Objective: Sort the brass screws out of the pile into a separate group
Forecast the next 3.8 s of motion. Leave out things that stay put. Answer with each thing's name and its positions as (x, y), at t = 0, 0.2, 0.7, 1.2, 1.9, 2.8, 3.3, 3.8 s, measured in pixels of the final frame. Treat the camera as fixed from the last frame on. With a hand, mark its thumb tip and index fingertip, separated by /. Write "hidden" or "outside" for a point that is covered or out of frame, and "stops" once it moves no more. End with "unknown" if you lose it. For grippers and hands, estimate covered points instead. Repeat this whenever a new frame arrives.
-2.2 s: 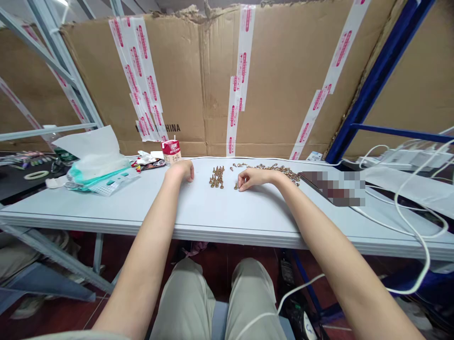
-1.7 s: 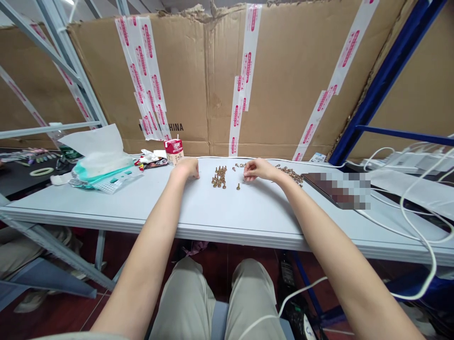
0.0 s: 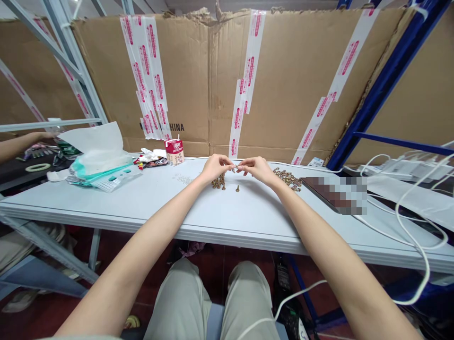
small brass screw: (236, 167) (236, 167) (237, 161) stops
left hand: (237, 166)/(234, 168) (237, 166)/(235, 165) (237, 161)/(236, 160) (235, 159)/(234, 157) (237, 159)/(237, 157) stops
right hand: (238, 168)/(237, 170) (237, 166)/(235, 169) (238, 158)/(238, 167) stops

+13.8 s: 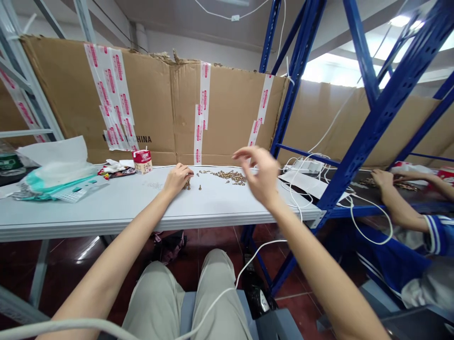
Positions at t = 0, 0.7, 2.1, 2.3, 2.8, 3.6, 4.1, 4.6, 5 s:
small brass screw: (200, 188) (200, 188) (200, 188) (200, 188) (198, 191) (198, 181) (196, 179) stops
left hand: (193, 175)/(194, 175) (199, 177)/(198, 177) (189, 171)/(188, 170) (175, 173)/(173, 173) (161, 186)/(159, 183) (182, 174)/(182, 174) (194, 178)/(195, 178) (196, 178)/(196, 176) (198, 179)/(198, 176)
right hand: (230, 165)/(228, 160) (201, 172)/(200, 179) (213, 174)/(215, 176) (220, 175)/(221, 175) (200, 191)/(197, 190) (198, 181)/(199, 181) stops

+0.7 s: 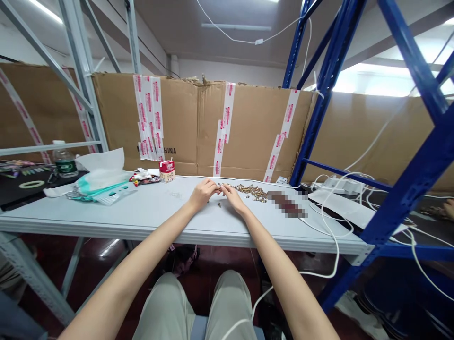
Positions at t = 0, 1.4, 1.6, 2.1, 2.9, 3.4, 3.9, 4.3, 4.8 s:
small brass screw: (219, 203) (219, 203) (219, 203) (217, 205) (218, 194) (216, 193) (216, 193) stops
small brass screw: (220, 187) (207, 184) hidden hidden hidden hidden hidden hidden hidden
left hand: (219, 191)/(219, 190) (209, 184)/(208, 182) (196, 184)/(194, 184) (181, 196)/(180, 193) (202, 187)/(203, 187) (214, 191)/(215, 191) (216, 192)/(216, 189) stops
right hand: (221, 186)/(220, 193) (233, 188)/(234, 190) (240, 189)/(241, 189) (219, 205)/(216, 204) (218, 195)/(219, 194) (218, 195)/(218, 194) (218, 195)/(218, 194) (218, 192)/(219, 193) (218, 189)/(219, 193)

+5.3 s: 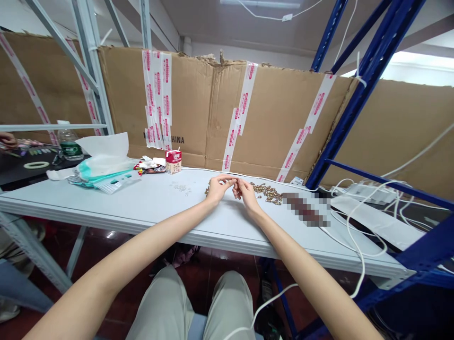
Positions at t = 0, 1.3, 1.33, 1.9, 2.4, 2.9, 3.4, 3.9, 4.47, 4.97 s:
small brass screw: (236, 180) (241, 177) (242, 177) (242, 177) (245, 178) (244, 182) (241, 187) (243, 195) (240, 197) hidden
left hand: (236, 181)/(237, 180) (241, 177)/(243, 176) (242, 177)/(244, 176) (242, 177)/(245, 175) (245, 178)/(247, 175) (244, 181)/(246, 178) (244, 183)/(243, 186) (245, 186)/(241, 192) (243, 189)/(240, 192) (227, 175)/(224, 172)
right hand: (240, 178)/(236, 188) (244, 178)/(241, 183) (244, 177)/(241, 184) (244, 176)/(240, 183) (249, 174)/(243, 189) (246, 175)/(246, 190) (245, 177)/(248, 190) (244, 184)/(246, 197) (240, 187)/(242, 200) (249, 187)/(252, 191)

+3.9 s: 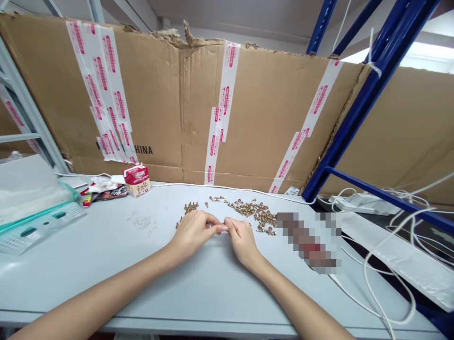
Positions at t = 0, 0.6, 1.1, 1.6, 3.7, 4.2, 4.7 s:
left hand: (225, 225)/(221, 230) (222, 228)/(219, 229) (201, 207)/(199, 198) (145, 238)/(153, 223) (154, 215)/(152, 213) stops
right hand: (225, 220)/(228, 237) (220, 222)/(223, 238) (234, 215)/(238, 218) (304, 208)/(302, 209) unknown

